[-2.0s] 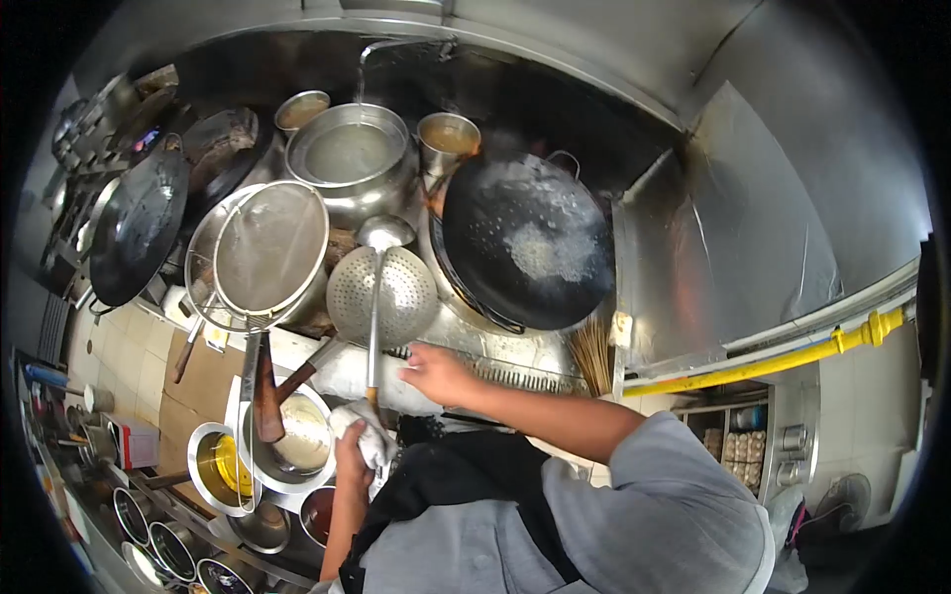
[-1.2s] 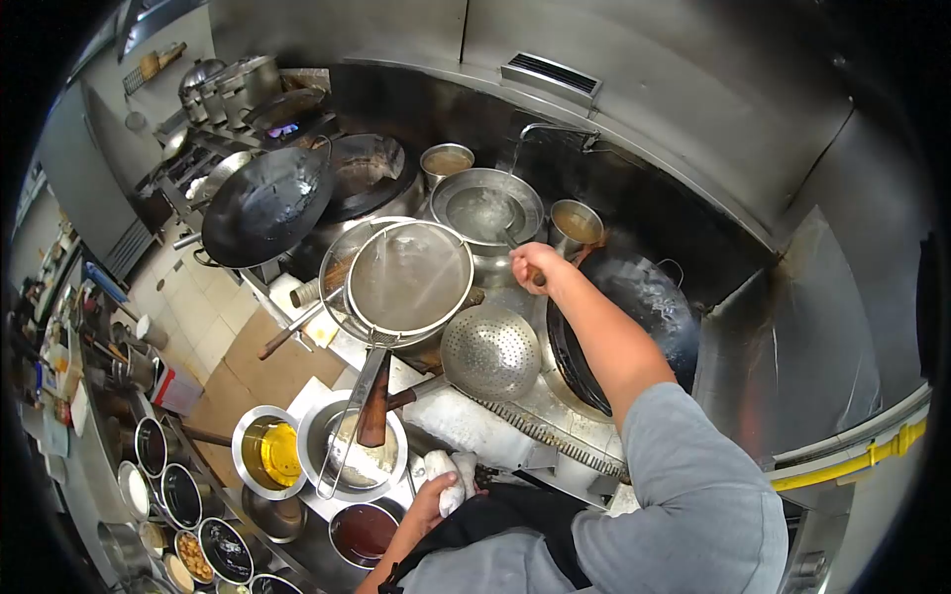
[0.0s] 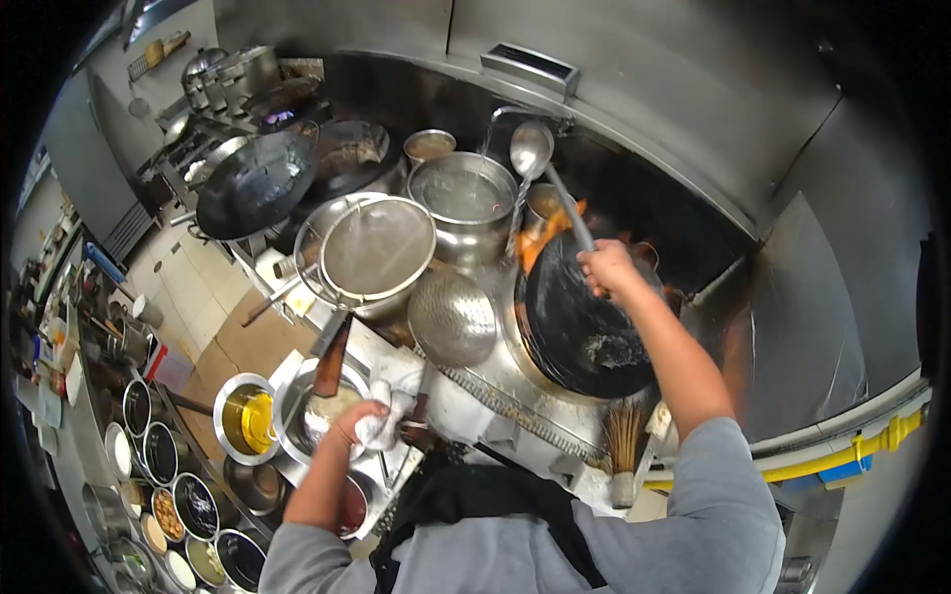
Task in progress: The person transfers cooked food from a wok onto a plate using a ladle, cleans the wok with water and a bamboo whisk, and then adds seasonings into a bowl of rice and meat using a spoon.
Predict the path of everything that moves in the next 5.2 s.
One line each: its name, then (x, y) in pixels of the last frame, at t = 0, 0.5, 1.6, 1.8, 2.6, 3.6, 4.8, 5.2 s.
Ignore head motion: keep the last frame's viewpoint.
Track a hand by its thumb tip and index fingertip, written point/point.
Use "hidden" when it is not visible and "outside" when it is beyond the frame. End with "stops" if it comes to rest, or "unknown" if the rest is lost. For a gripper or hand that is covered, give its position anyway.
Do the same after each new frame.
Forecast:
steel ladle with wooden grip: (553, 178) (485, 217) (460, 320) stops
white cloth: (383, 414) (433, 413) (391, 382) (359, 410) (488, 381) (550, 380) (523, 359) (591, 356)
perforated steel skimmer: (452, 319) (447, 322) (457, 318) (472, 322) stops
black wok with loop handles: (591, 318) (591, 318) (591, 318) (591, 318) (591, 318) (599, 311) (606, 330) (647, 344)
bamboo whisk: (624, 448) (624, 448) (624, 448) (624, 448) (697, 361) (609, 346) (710, 340) (685, 371)
left hand: (380, 411)/(400, 409) (444, 409)/(447, 412) (383, 380)/(412, 387) (370, 412)/(373, 407) (502, 379)/(506, 373) (559, 373)/(555, 383) (542, 365)/(530, 359) (604, 377)/(591, 351)
right hand: (580, 255)/(583, 258) (513, 232)/(504, 240) (426, 398)/(442, 399) (500, 433)/(506, 421) (704, 433)/(715, 400) (640, 354)/(637, 343) (727, 379)/(734, 358) (689, 400)/(697, 387)

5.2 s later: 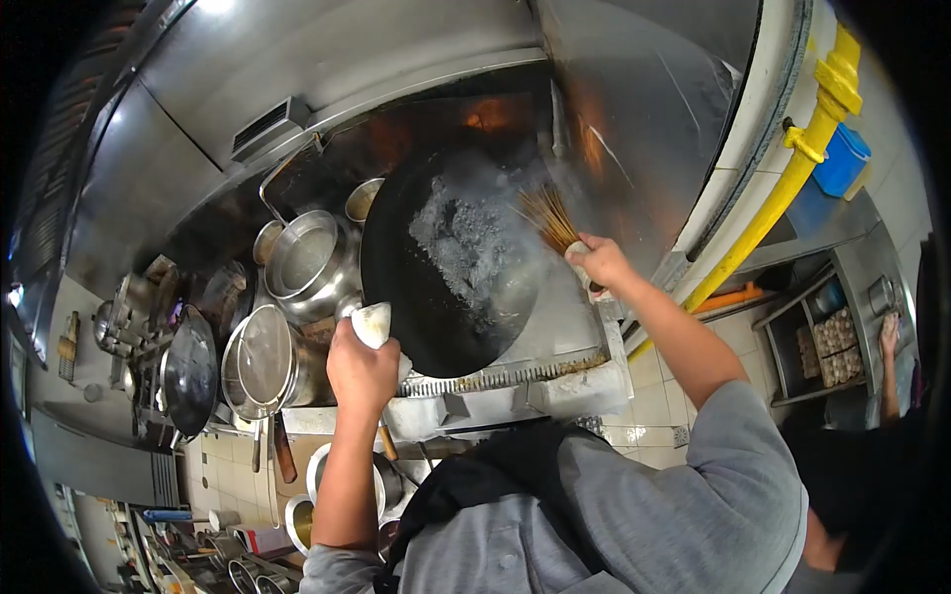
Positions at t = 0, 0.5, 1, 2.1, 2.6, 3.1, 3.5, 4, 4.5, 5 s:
white cloth: (374, 330) (366, 316) (437, 344) (424, 401) (414, 405) (410, 412) stops
bamboo whisk: (559, 232) (457, 349) (436, 82) (465, 204) (456, 210) (455, 201) (495, 133) (496, 144) (512, 119) (569, 331)
left hand: (384, 341)/(362, 330) (375, 324)/(352, 316) (432, 335)/(432, 335) (432, 399)/(410, 401) (414, 400)/(380, 385) (399, 419)/(393, 407) (373, 421)/(368, 406) (374, 433)/(368, 414) (380, 442)/(380, 426) (467, 523)/(459, 511)
right hand: (566, 260)/(575, 238) (504, 381)/(492, 340) (457, 116)/(461, 83) (477, 240)/(488, 228) (470, 249)/(481, 233) (467, 240)/(479, 224) (506, 174)/(516, 168) (511, 187)/(522, 181) (526, 158)/(544, 130) (584, 369)/(597, 333)

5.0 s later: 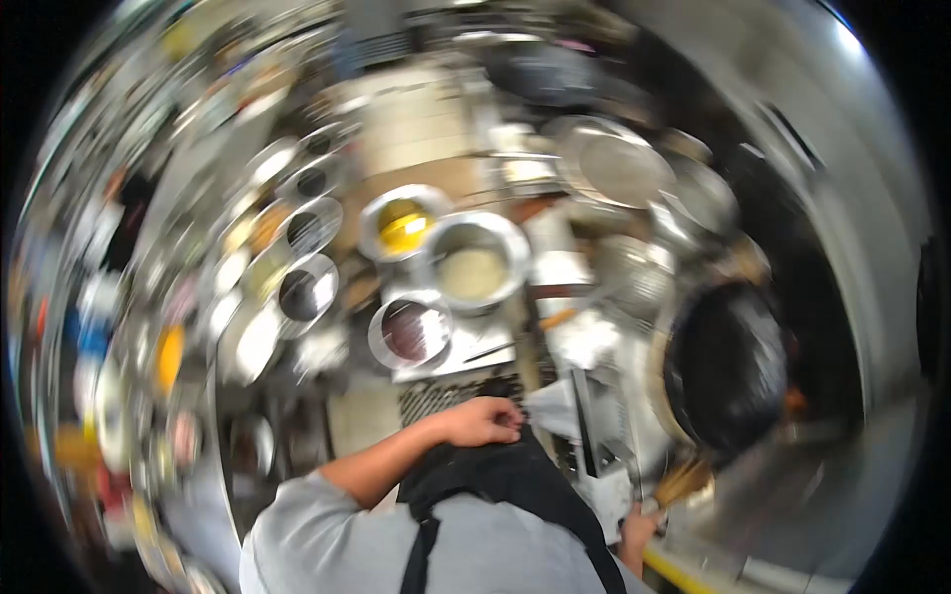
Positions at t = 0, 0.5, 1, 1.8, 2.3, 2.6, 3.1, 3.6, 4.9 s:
steel bowl of rice and meat: (181, 440) (181, 440) (181, 440) (129, 576) (103, 542) (152, 494) (195, 415) (196, 395) (198, 393)
left hand: (514, 439)/(519, 423) (342, 502)/(342, 503) (226, 577)/(231, 578) outside outside (200, 531)/(198, 526) (202, 454)/(202, 447) (191, 428)/(193, 424) (193, 424)/(194, 418)
right hand: (637, 504)/(665, 508) (531, 481)/(544, 443) (343, 465)/(337, 431) (306, 431)/(308, 401) (299, 450)/(300, 428) (203, 340)/(210, 336) (198, 297)/(205, 293) (206, 286)/(209, 289) (216, 280)/(219, 282)

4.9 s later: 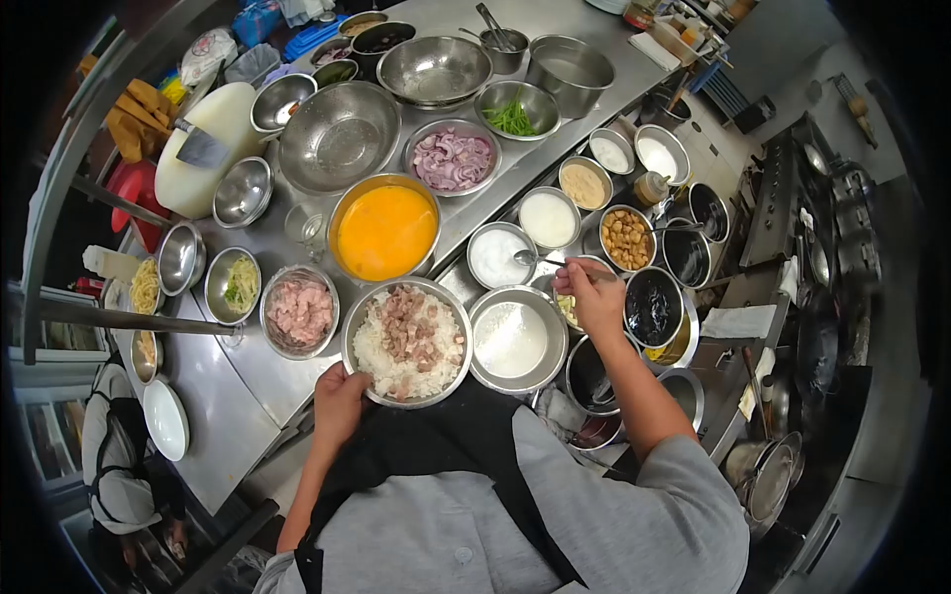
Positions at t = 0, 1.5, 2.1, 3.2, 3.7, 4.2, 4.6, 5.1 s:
steel bowl of rice and meat: (407, 343) (402, 342) (406, 343) (405, 342) (443, 310) (450, 302) (442, 312) (442, 320)
metal spoon: (547, 261) (512, 268) (511, 270) (516, 264) (525, 274) (520, 280) (533, 265) (574, 230)
left hand: (366, 374)/(372, 365) (369, 375)/(369, 377) (371, 378)/(373, 376) (372, 378)/(375, 377) (407, 343)/(408, 336) (414, 333)/(415, 330) (403, 347)/(406, 339) (396, 354)/(397, 352)
right hand: (572, 265)/(567, 263) (535, 262)/(528, 262) (527, 268)/(521, 266) (542, 258)/(536, 259) (570, 263)/(559, 262) (567, 270)/(557, 268) (585, 256)/(571, 255) (590, 234)/(583, 231)

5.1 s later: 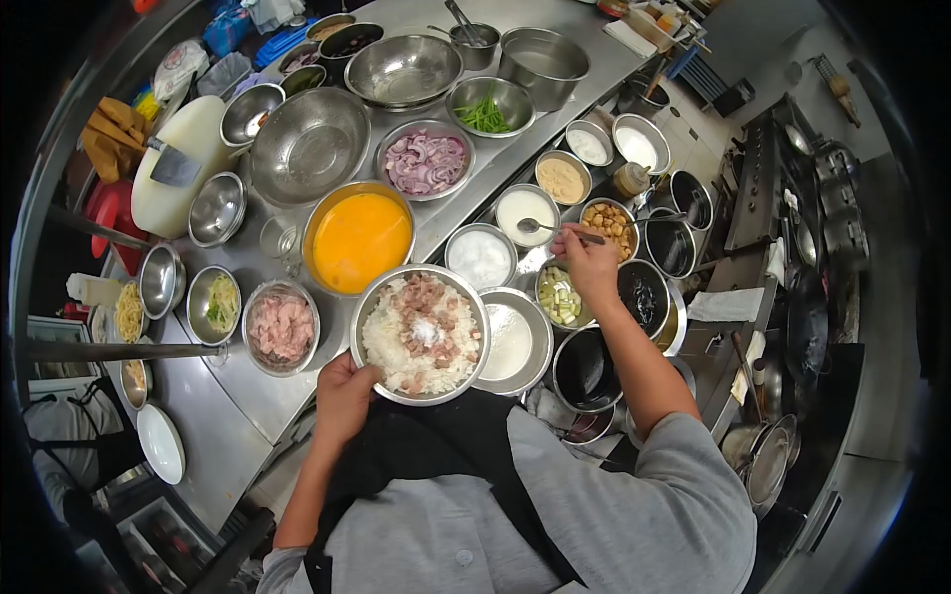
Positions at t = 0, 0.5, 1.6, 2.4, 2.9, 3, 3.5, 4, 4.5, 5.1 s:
steel bowl of rice and meat: (421, 334) (440, 320) (458, 300) (465, 299) (482, 290) (484, 289) (488, 289) stops
metal spoon: (553, 229) (542, 230) (552, 223) (543, 224) (592, 195) (591, 193) (576, 195) stops
left hand: (378, 368)/(379, 366) (393, 357)/(396, 348) (411, 333)/(413, 329) (417, 332)/(421, 324) (429, 320)/(434, 315) (428, 321)/(434, 313) (429, 321)/(437, 311) (430, 321)/(436, 312) (435, 319)/(434, 316) (432, 316)/(438, 307)
right hand: (569, 231)/(562, 228) (565, 228)/(558, 228) (584, 221)/(575, 222) (558, 231)/(552, 227) (606, 200)/(600, 198) (604, 195)/(599, 193) (588, 196)/(581, 194) (598, 197)/(592, 195) (587, 192)/(582, 191) (595, 193)/(589, 193)

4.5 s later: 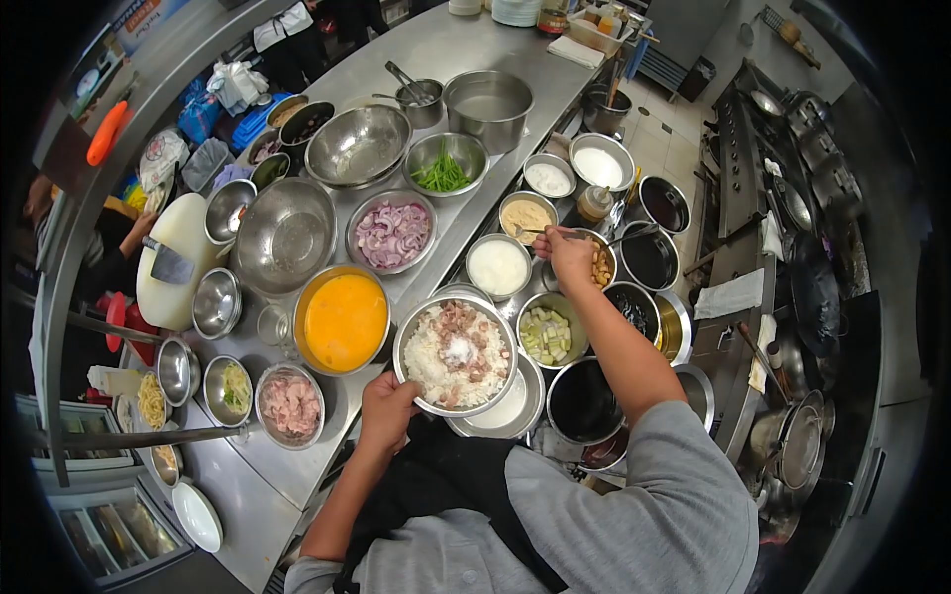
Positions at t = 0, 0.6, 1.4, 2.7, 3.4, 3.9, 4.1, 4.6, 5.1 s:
steel bowl of rice and meat: (455, 355) (459, 349) (464, 311) (349, 465) (268, 511) (255, 482) stops
metal spoon: (535, 232) (539, 229) (532, 277) (540, 216) hidden hidden hidden hidden hidden
left hand: (419, 384)/(418, 382) (418, 381)/(422, 372) (432, 338)/(435, 335) (340, 502)/(336, 482) (282, 528)/(281, 518) (260, 498)/(267, 489) (311, 509)/(311, 503) (430, 584)/(421, 586) (466, 589)/(447, 581)
right hand: (550, 229)/(546, 229) (558, 228)/(554, 228) (563, 280)/(554, 275) (551, 222)/(548, 218) (517, 369)/(534, 329) (559, 571)/(587, 555) (589, 583)/(609, 588) (582, 574)/(594, 572) (725, 514)/(711, 511)

